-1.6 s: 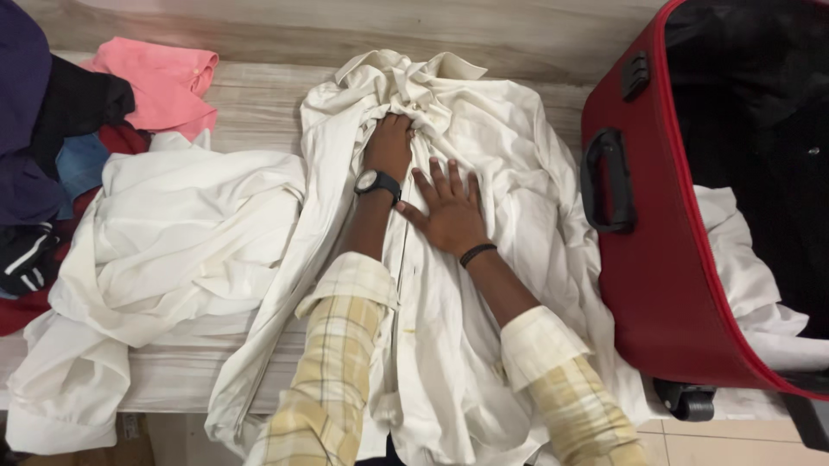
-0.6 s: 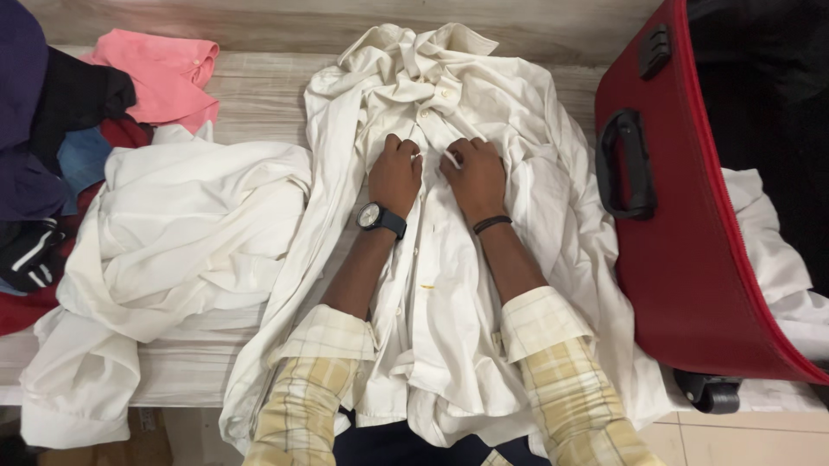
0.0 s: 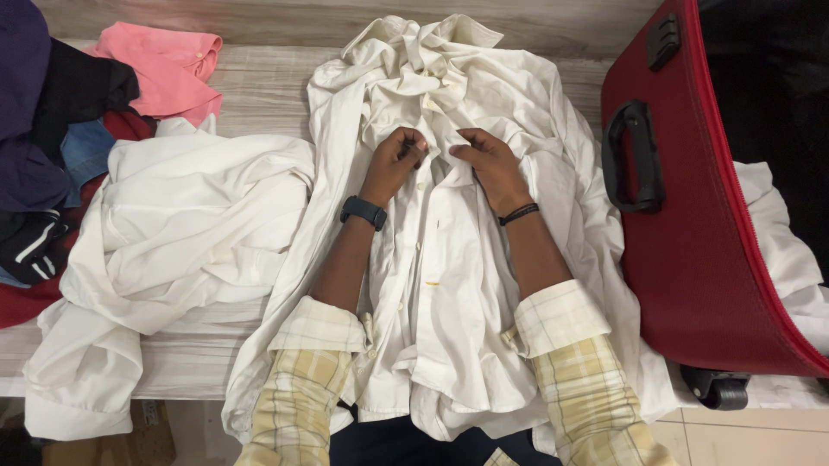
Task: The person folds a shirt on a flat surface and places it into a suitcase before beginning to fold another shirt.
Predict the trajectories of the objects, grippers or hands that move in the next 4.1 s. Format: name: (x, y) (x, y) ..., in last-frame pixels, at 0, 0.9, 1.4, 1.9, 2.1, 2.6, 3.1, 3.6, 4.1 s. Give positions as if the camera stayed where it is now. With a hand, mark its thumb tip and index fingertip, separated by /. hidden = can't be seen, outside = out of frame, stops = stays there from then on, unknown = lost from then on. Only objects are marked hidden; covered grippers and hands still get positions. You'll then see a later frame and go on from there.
left hand: (423, 144)/(422, 146) (426, 152)/(418, 119) (426, 156)/(416, 116) (426, 151)/(413, 112) (425, 154)/(412, 109) (428, 156)/(430, 110) (433, 149)/(430, 144) stops
right hand: (455, 151)/(455, 139) (438, 154)/(441, 146) (445, 151)/(439, 153) (430, 161)/(437, 149) (428, 162)/(436, 151) (434, 160)/(443, 158) (437, 155)/(447, 154) (435, 157)/(436, 155) (436, 157)/(438, 155)

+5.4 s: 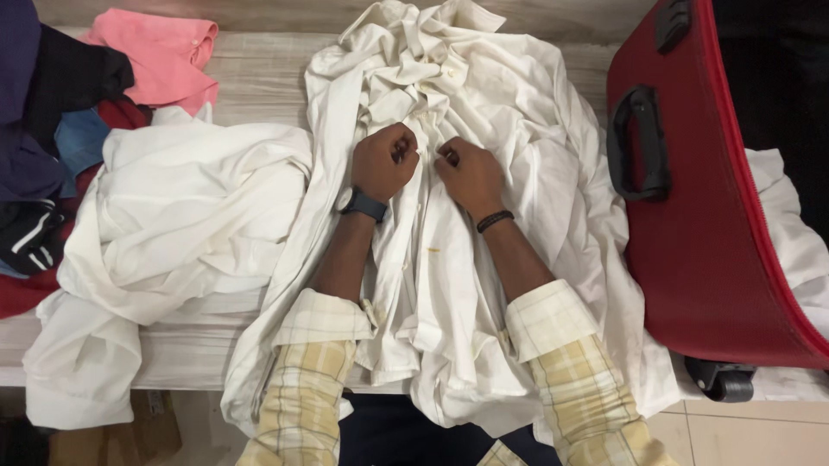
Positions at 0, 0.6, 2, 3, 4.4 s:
left hand: (410, 147)/(408, 143) (420, 160)/(415, 156) (420, 144)/(420, 145) (426, 145)/(430, 143) (428, 145)/(417, 114)
right hand: (439, 162)/(445, 154) (442, 158)/(444, 158) (429, 150)/(438, 140) (439, 151)/(439, 141) (439, 152)/(450, 132)

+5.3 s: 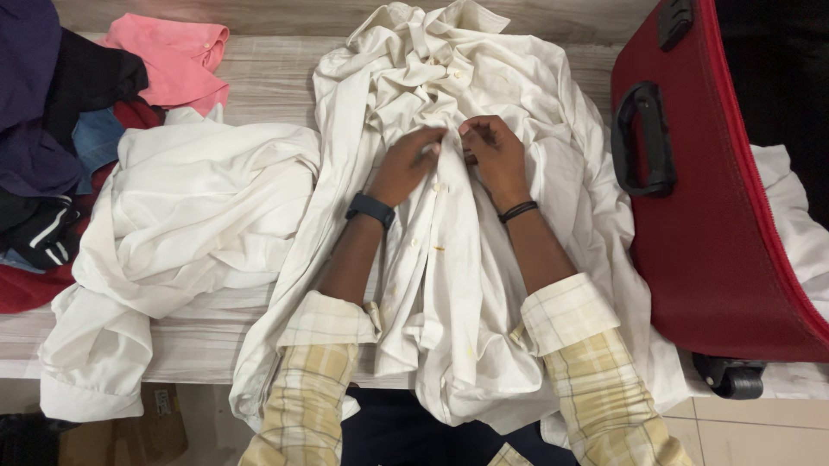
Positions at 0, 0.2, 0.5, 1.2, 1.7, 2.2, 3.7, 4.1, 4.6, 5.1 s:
left hand: (436, 150)/(440, 128) (434, 166)/(443, 137) (425, 152)/(429, 134) (428, 186)/(422, 182) (433, 187)/(427, 180) (431, 168)/(426, 167) (430, 156)/(432, 157) stops
right hand: (462, 134)/(462, 130) (442, 156)/(453, 156) (443, 192)/(451, 183) (449, 179)/(451, 171) (453, 173)/(456, 152) (443, 165)/(453, 140) (436, 161)/(454, 132) (431, 169)/(443, 142) (434, 164)/(436, 150) (432, 163)/(435, 151)

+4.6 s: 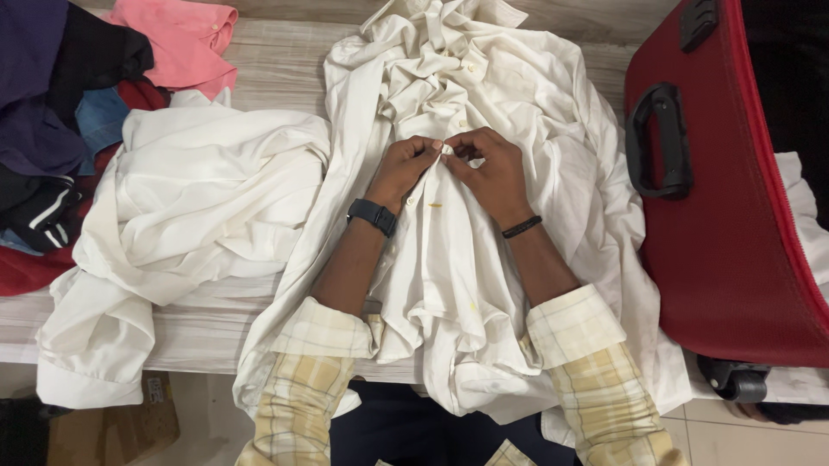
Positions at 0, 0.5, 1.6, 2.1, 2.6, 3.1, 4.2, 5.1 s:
left hand: (438, 147)/(444, 151) (441, 147)/(439, 149) (446, 153)/(439, 153) (450, 153)/(447, 150) (422, 118)/(427, 107) (430, 177)/(424, 173) (452, 168)/(446, 166) (454, 173)/(451, 174)
right hand: (446, 157)/(450, 144) (444, 156)/(448, 144) (501, 456)/(486, 402) (435, 225)/(448, 211) (457, 166)/(476, 166) (484, 162)/(482, 160) (475, 177)/(466, 173) (463, 184)/(471, 177)

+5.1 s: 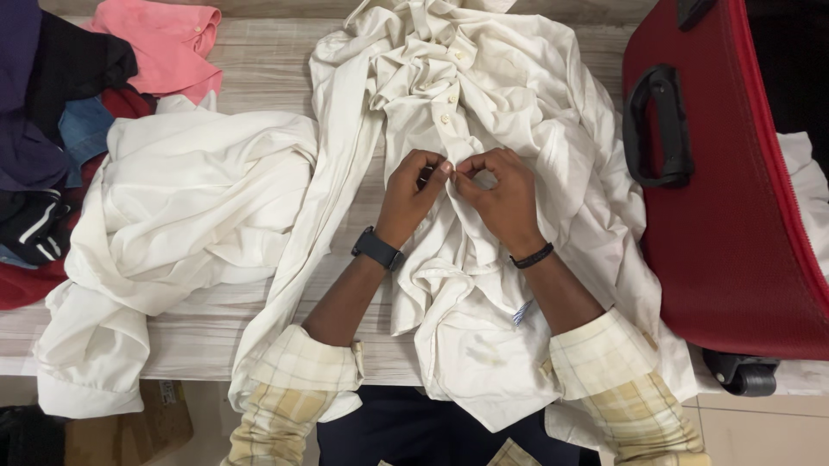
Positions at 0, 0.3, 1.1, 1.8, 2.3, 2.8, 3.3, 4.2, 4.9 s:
left hand: (449, 167)/(445, 167) (448, 167)/(448, 169) (451, 172)/(449, 175) (452, 175)/(450, 173) (450, 174)/(450, 174) (445, 170)/(445, 163) (456, 172)/(453, 169) (451, 180)/(453, 175) (403, 144)/(397, 131)
right hand: (457, 179)/(465, 171) (457, 178)/(464, 171) (467, 169)/(459, 163) (469, 171)/(465, 170) (465, 171)/(465, 164) (457, 178)/(463, 156) (469, 171)/(478, 159) (465, 178)/(471, 170) (452, 201)/(451, 184)

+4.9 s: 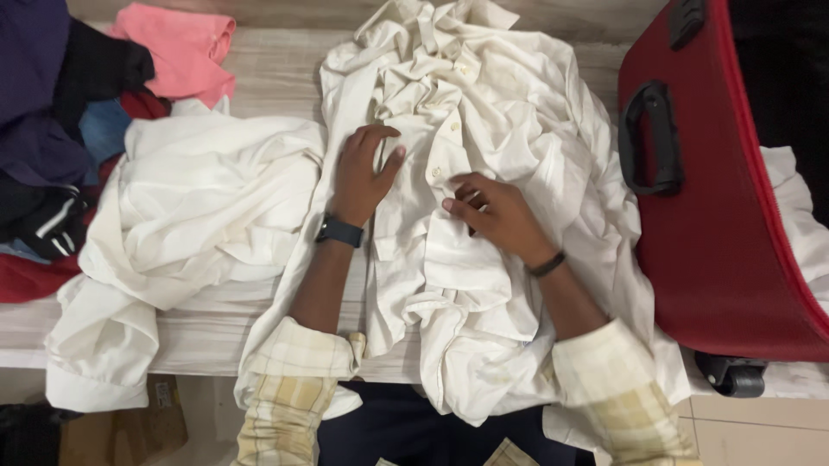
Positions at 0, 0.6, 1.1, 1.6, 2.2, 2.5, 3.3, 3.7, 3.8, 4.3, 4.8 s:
off-white button-up shirt: (464, 207) (486, 225) (453, 221) (491, 222) (493, 215) (501, 212) stops
left hand: (406, 157)/(400, 145) (357, 118)/(336, 113) (384, 127)/(367, 95) (361, 171)/(354, 130) (345, 263)/(334, 247) (370, 199)/(357, 192) (419, 214)/(416, 185) (386, 211)/(394, 178) (344, 190)/(347, 148) (457, 283)/(447, 253) (382, 209)/(372, 180)
right hand: (453, 212)/(452, 196) (536, 463)/(503, 452) (460, 160)/(472, 120) (433, 165)/(433, 126) (462, 143)/(460, 131) (390, 182)/(395, 211) (453, 177)/(452, 168) (429, 193)/(426, 172) (419, 193)/(426, 175) (422, 212)/(417, 184) (432, 212)/(419, 187)

